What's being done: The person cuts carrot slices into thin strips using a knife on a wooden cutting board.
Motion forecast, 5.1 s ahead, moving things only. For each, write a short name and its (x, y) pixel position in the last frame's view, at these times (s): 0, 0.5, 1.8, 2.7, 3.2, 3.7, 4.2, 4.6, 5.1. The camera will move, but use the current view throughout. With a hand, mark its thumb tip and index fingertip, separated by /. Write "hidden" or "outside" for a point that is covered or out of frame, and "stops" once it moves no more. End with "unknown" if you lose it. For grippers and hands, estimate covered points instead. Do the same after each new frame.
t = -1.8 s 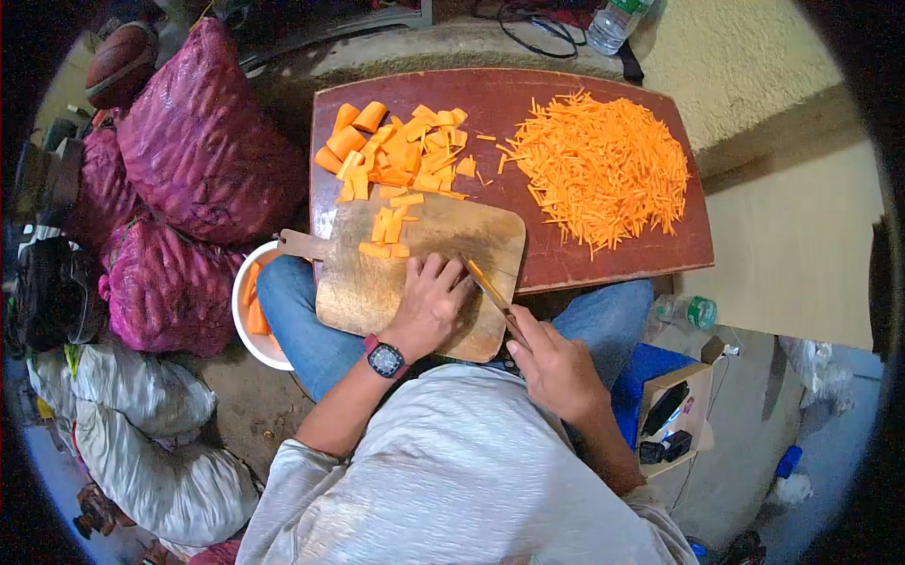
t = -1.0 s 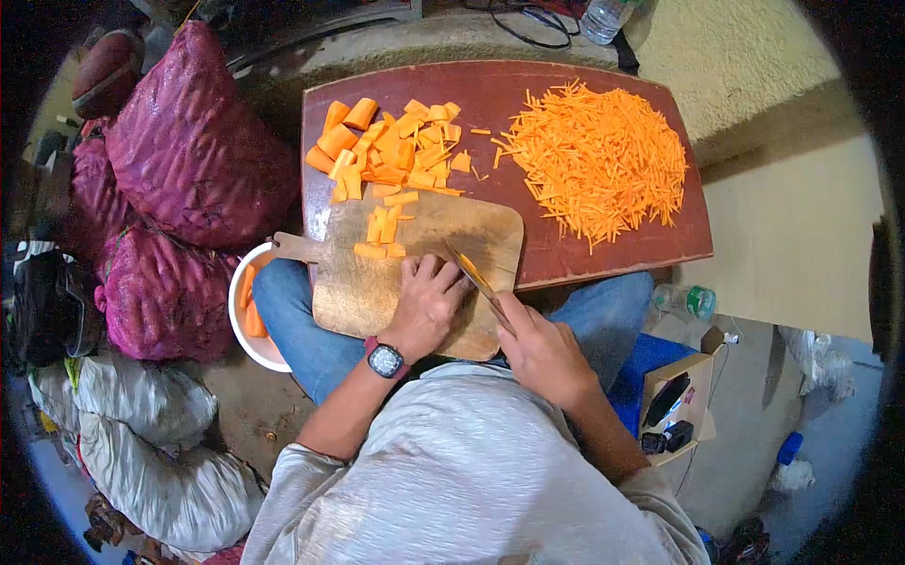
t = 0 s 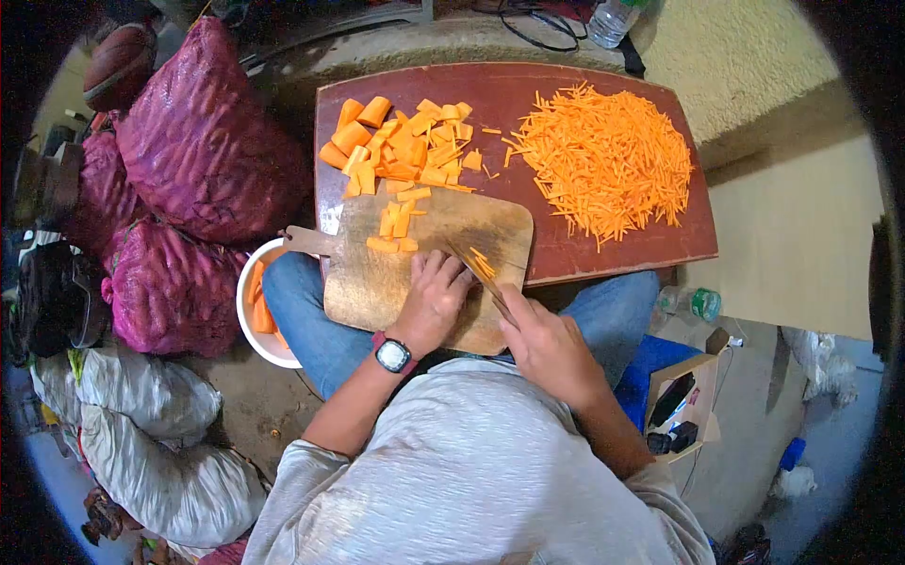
kitchen knife: (486, 281) (484, 279) (476, 275) (476, 280) (486, 282) (489, 278) (480, 292) (545, 236) (500, 264)
left hand: (463, 290)/(472, 266) (463, 294)/(468, 271) (467, 310)/(467, 274) (464, 309)/(464, 272) (458, 294)/(461, 273) (466, 277)/(462, 271) (411, 255)/(409, 247) (401, 239)/(391, 213) (415, 171)/(415, 133)
right hand: (500, 323)/(502, 284) (502, 321)/(502, 288) (497, 319)/(495, 285) (495, 320)/(492, 286) (509, 323)/(507, 289) (505, 319)/(507, 282) (510, 330)/(505, 298) (558, 270)/(560, 236) (516, 309)/(517, 272)

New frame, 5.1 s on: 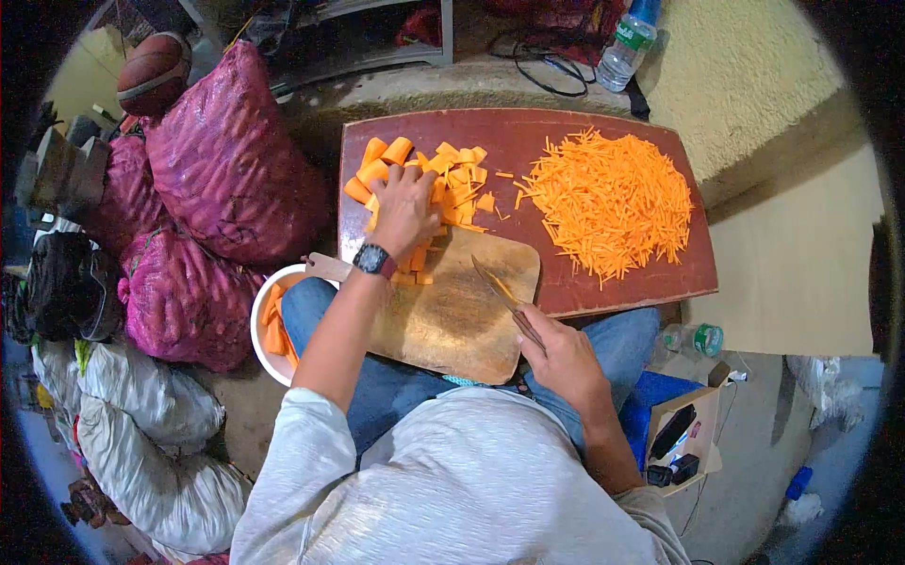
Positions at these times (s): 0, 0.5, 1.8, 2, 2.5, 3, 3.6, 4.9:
kitchen knife: (508, 298) (504, 295) (504, 323) (490, 301) (493, 308) (494, 311) (503, 311) (489, 302)
left hand: (432, 210)/(434, 174) (441, 208)/(443, 196) (470, 320)/(479, 300) (469, 319)/(478, 298) (465, 316)/(475, 295) (468, 318)/(473, 295) (471, 309)/(473, 288) (470, 319)/(477, 294)
right hand: (521, 340)/(523, 307) (519, 338)/(521, 305) (517, 370)/(521, 338) (508, 345)/(510, 318) (504, 348)/(507, 324) (507, 349)/(508, 320) (517, 354)/(518, 323) (508, 343)/(508, 316)

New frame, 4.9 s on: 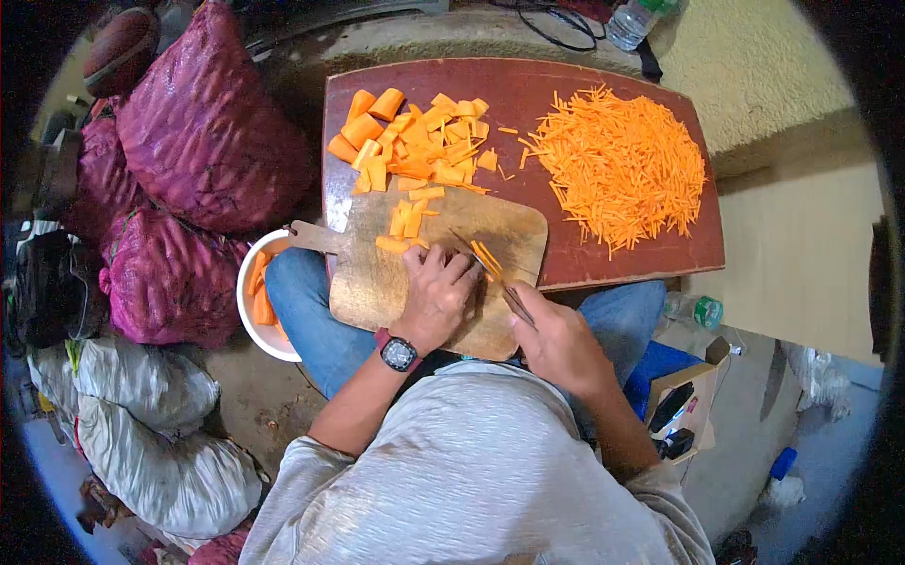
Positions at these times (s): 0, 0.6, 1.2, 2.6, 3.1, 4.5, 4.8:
kitchen knife: (493, 275) (495, 281) (504, 277) (509, 270) (600, 215) (517, 286) (512, 286)
carrot slice: (485, 260) (485, 260) (482, 265) (488, 263) (589, 190) hidden hidden
left hand: (471, 292)/(479, 264) (471, 295)/(478, 266) (467, 292)/(471, 270) (468, 273)/(467, 267) (460, 267)/(457, 268) (439, 142)/(452, 117) (418, 132)/(427, 109)
right hand: (515, 322)/(514, 291) (511, 317)/(512, 298) (518, 321)/(518, 292) (519, 307)/(519, 273) (591, 240)/(601, 213) (528, 329)/(532, 300) (523, 332)/(527, 300)

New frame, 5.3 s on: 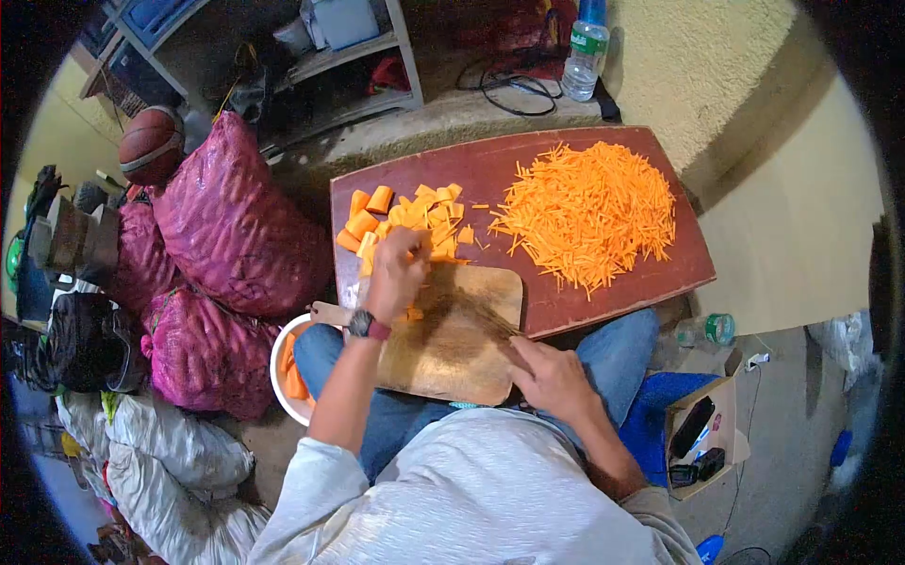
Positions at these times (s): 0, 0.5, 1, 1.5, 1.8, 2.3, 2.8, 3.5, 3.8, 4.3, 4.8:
kitchen knife: (502, 328) (505, 343) (488, 349) (476, 335) (472, 335) (477, 339) (465, 334) (468, 337) (468, 338) (479, 325) (470, 341)
carrot slice: (416, 254) (469, 331) (470, 331) (472, 331) (470, 331) (472, 333) (470, 326) stops
left hand: (424, 252)/(428, 236) (461, 353)/(466, 333) (463, 357)/(469, 337) (463, 358)/(468, 327) (462, 359)/(466, 328) (461, 361)/(463, 330) (464, 362)/(462, 331) (462, 358)/(460, 334) (461, 355)/(459, 333) (459, 348)/(456, 334) (451, 341)/(446, 340)
right hand: (510, 374)/(513, 342) (513, 372)/(512, 345) (506, 387)/(505, 357) (494, 369)/(492, 346) (489, 369)/(488, 346) (493, 372)/(490, 345) (484, 364)/(481, 340) (484, 365)/(480, 340) (483, 366)/(480, 342) (489, 355)/(488, 329) (492, 365)/(490, 341)

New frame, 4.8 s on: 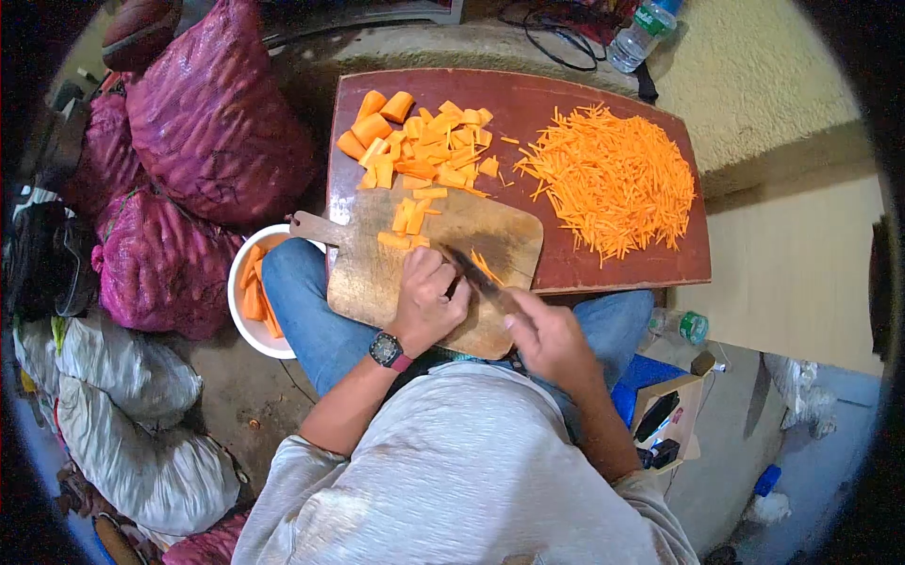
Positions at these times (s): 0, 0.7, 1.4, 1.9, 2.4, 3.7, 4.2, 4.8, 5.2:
kitchen knife: (488, 287) (536, 226) (518, 193) (488, 139) (514, 275) (509, 280) (491, 272) (495, 277) (487, 274)
carrot slice: hidden hidden hidden hidden (472, 236) hidden (481, 258) (486, 267) (487, 267)
left hand: (460, 282)/(455, 280) (468, 286)/(463, 281) (467, 279)/(462, 273) (468, 281)/(467, 274) (466, 271)/(465, 240) (475, 287)/(478, 263) stops
right hand: (509, 318)/(509, 291) (540, 245)/(535, 217) (531, 219)/(528, 207) (489, 149)/(493, 144) (548, 314)/(539, 278) (525, 323)/(524, 291) (507, 325)/(509, 289) (506, 329)/(508, 293) (503, 328)/(506, 296)

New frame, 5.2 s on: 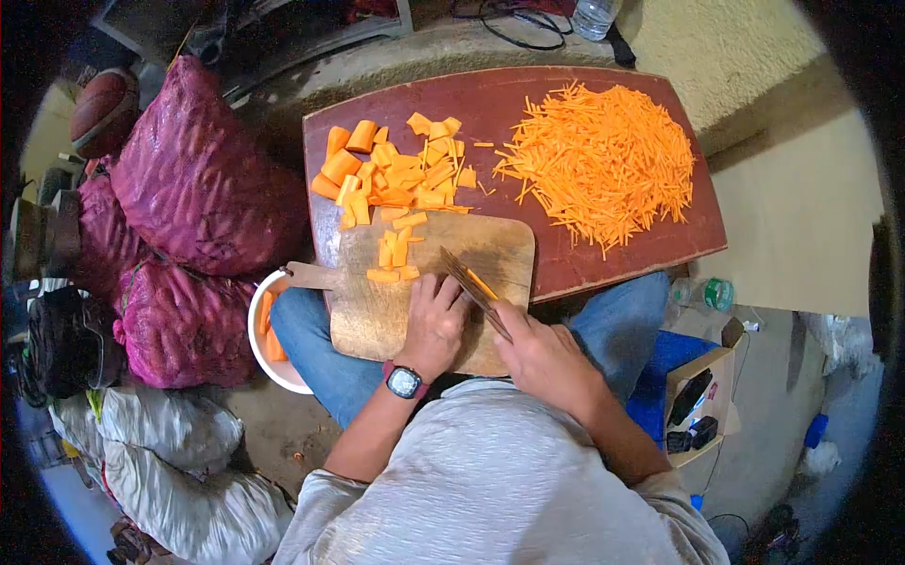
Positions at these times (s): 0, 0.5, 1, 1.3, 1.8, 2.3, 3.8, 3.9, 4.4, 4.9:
kitchen knife: (478, 295) (481, 300) (463, 283) (467, 289) (467, 293) stops
right hand: (502, 347)/(501, 314) (499, 346)/(495, 308) (490, 334)/(485, 300) stops

